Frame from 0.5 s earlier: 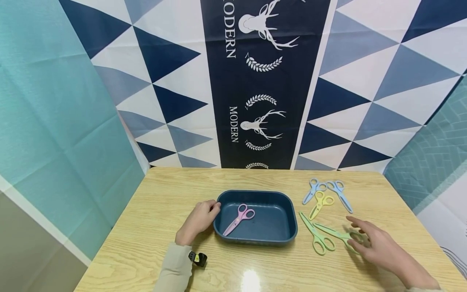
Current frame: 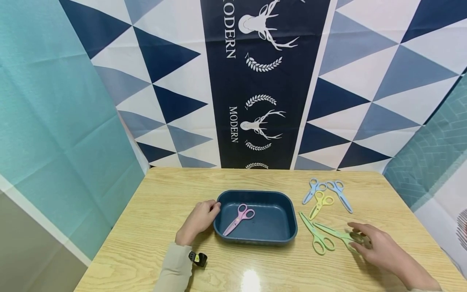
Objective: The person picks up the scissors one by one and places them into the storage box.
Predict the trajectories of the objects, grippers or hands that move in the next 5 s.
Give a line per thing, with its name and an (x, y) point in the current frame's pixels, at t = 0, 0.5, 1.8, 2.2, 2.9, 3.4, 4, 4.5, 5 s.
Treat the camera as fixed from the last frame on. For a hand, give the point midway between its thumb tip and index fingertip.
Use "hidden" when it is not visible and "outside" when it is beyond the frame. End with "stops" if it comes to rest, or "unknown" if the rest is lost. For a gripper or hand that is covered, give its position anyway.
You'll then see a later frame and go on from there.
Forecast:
light green scissors: (340, 236) (340, 236) (341, 235) (341, 235) (342, 235) (343, 231) (341, 224) (338, 218) (336, 213)
right hand: (356, 234) (359, 239) (358, 241) (358, 241) (359, 240) (361, 237) (358, 229) (356, 225) (354, 220)

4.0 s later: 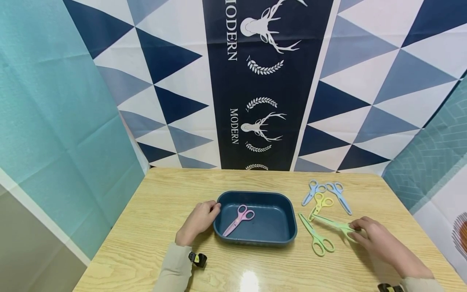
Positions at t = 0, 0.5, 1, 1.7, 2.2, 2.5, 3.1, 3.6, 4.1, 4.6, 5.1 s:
light green scissors: (340, 226) (338, 220) (336, 216) (331, 210) (327, 208) (324, 208) (321, 207) (316, 203) (311, 201) (304, 198) (302, 196)
right hand: (357, 231) (355, 227) (353, 222) (349, 216) (345, 213) (340, 213) (338, 212) (333, 207) (329, 205) (322, 202) (320, 199)

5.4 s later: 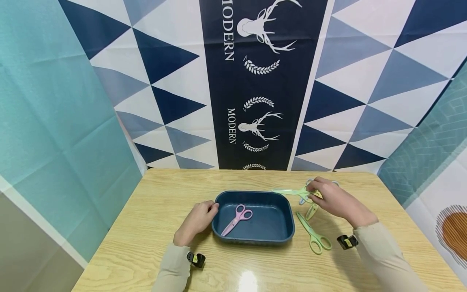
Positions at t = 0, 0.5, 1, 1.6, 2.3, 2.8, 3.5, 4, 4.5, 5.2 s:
light green scissors: (298, 193) (294, 191) (291, 190) (283, 190) (278, 191) (275, 192) (267, 194) (265, 194) (262, 194) (257, 196)
right hand: (315, 195) (311, 193) (307, 192) (299, 191) (293, 192) (291, 193) (284, 193) (280, 194) (278, 193) (272, 194)

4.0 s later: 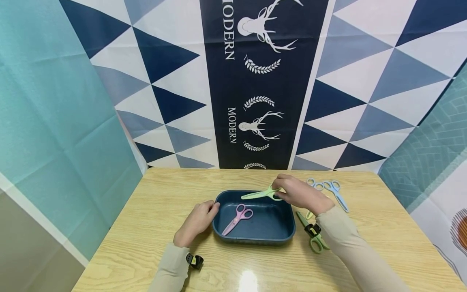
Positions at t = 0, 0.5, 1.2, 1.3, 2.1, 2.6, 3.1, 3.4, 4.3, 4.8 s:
light green scissors: (266, 194) (263, 194) (258, 195) (258, 196) (252, 199) (248, 201) (245, 203) (245, 204) (243, 203) (240, 209)
right hand: (281, 193) (278, 193) (273, 194) (273, 195) (269, 197) (264, 200) (261, 202) (260, 202) (258, 202) (256, 206)

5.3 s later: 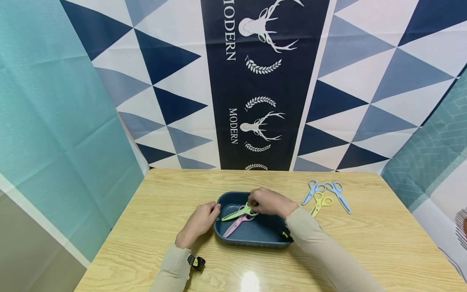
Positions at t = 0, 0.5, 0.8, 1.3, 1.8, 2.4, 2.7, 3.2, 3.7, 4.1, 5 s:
right hand: (258, 210) (259, 212) (259, 213) (259, 214) (259, 212) (260, 207) (262, 204) (269, 196) (277, 190) (284, 187) (294, 183)

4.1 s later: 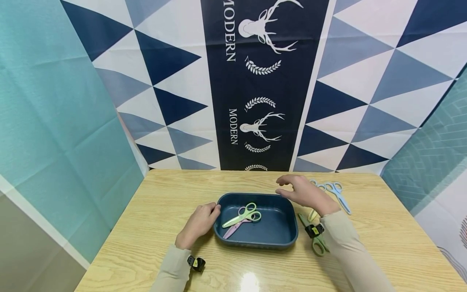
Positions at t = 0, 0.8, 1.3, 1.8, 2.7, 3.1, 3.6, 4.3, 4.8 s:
yellow scissors: (313, 215) (313, 215) (313, 215) (313, 215) (313, 215) (312, 200) (311, 201) (314, 205) (317, 207)
right hand: (284, 187) (294, 183) (301, 186) (307, 190) (316, 194) (321, 196) (326, 199) (332, 204) (336, 207)

